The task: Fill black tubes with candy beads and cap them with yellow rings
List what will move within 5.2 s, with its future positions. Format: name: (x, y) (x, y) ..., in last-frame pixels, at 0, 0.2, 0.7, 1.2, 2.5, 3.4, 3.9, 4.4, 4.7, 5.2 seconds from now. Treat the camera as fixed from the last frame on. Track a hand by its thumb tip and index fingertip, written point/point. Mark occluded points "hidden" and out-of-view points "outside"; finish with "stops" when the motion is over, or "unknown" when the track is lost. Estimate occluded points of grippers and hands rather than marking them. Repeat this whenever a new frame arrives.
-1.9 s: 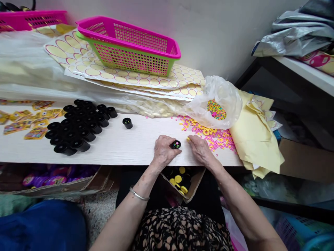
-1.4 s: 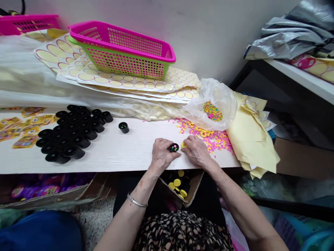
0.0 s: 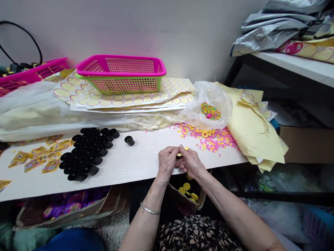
black plastic tube: (178, 158) (179, 157) (178, 156) (183, 173) hidden hidden hidden hidden hidden hidden
yellow ring cap: (180, 153) (180, 153) (179, 153) (186, 167) hidden hidden hidden hidden hidden hidden
black plastic tube: (129, 141) (129, 141) (129, 141) (129, 141) (130, 141) (179, 148) stops
left hand: (179, 147)/(181, 151) (179, 146)/(180, 152) (177, 145)/(180, 149) (195, 174)/(190, 167) (140, 142)/(133, 136) (182, 153)/(179, 143) stops
right hand: (181, 145)/(179, 152) (179, 145)/(178, 152) (178, 144)/(179, 151) (199, 163)/(188, 165) (194, 189)/(193, 182) (200, 143)/(199, 147) (206, 135)/(203, 137) (202, 138)/(200, 141) (208, 139)/(205, 141) (202, 138)/(201, 140)

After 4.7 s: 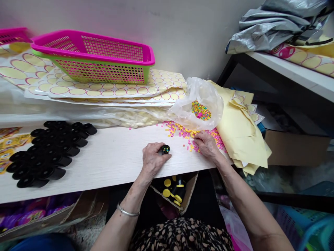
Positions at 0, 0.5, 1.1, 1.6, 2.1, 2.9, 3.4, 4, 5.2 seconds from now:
plastic bag of candy beads: (198, 105) (198, 105) (198, 105) (198, 105) (198, 105) (198, 105) (198, 105) (207, 98) (208, 98)
right hand: (196, 140)/(193, 143) (189, 139)/(189, 142) (184, 152)/(182, 153) (177, 153)/(179, 155) (178, 153)/(178, 155) (166, 149)/(165, 152) (165, 150)/(162, 152) (196, 112)/(198, 104) (178, 151)/(179, 151)

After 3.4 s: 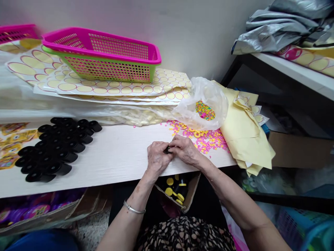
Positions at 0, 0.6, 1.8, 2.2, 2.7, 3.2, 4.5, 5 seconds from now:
black plastic tube: (167, 149) (169, 148) (170, 149) (171, 151) (168, 153) (170, 155) (185, 188) (183, 235)
yellow ring cap: hidden hidden (184, 145) (182, 144) (170, 148) (173, 148) (189, 182) (188, 233)
plastic bag of candy beads: (204, 105) (213, 98) stops
left hand: (172, 152)/(173, 148) (172, 152)/(171, 146) (173, 154)/(172, 147) (176, 156)/(173, 150) (170, 155)/(170, 156) (175, 144)/(173, 151) (192, 197)/(194, 177) (188, 248)/(198, 222)
right hand: (171, 148)/(167, 150) (201, 111)/(203, 104) (183, 150)/(184, 150) (177, 147)/(180, 142) (172, 152)/(168, 142) (170, 150)/(171, 145) (194, 163)/(183, 173) (194, 237)/(178, 214)

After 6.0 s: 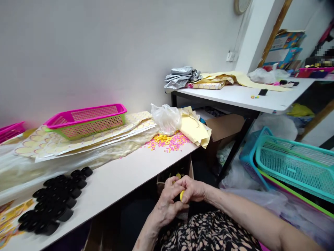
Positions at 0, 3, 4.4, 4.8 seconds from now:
turquoise mesh basket: (297, 167) outside (298, 194) (298, 194)
right hand: (183, 207)/(173, 197) outside unknown

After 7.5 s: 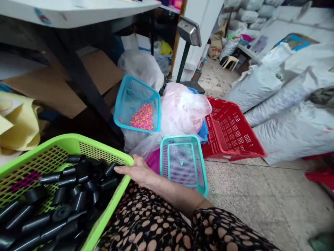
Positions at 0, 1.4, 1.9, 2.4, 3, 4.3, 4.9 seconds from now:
green basket of black tubes: (57, 202) (171, 108) (163, 105) (174, 97) (173, 97) (192, 91) (192, 91)
blue basket of pink and yellow pieces: (138, 106) (138, 106) (138, 106) (138, 106) (145, 102) (146, 102) (148, 108)
translucent white plastic bag: (180, 110) (180, 110) (180, 110) (180, 110) (180, 110) (174, 108) (174, 107)
right hand: (117, 167)/(126, 159) (185, 118)/(183, 119) (176, 121)/(172, 122) (151, 116)/(153, 119) (178, 115)/(176, 117) (168, 135)/(173, 125) (160, 127)/(161, 125)

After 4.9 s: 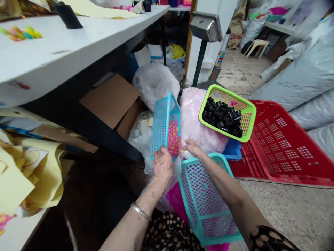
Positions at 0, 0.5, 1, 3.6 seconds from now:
blue basket of pink and yellow pieces: (167, 129) (162, 141) (159, 124) (154, 127)
translucent white plastic bag: (196, 122) (193, 120) (205, 122) (204, 133)
clear plastic liner bag: (164, 192) (164, 192) (164, 192) (170, 187)
left hand: (167, 162)/(166, 157) (161, 167)/(159, 163) (153, 154)/(150, 151) (157, 192)/(160, 187)
right hand: (182, 148)/(182, 144) (183, 134)/(184, 133) (214, 107)/(214, 109) (189, 158)/(187, 164)

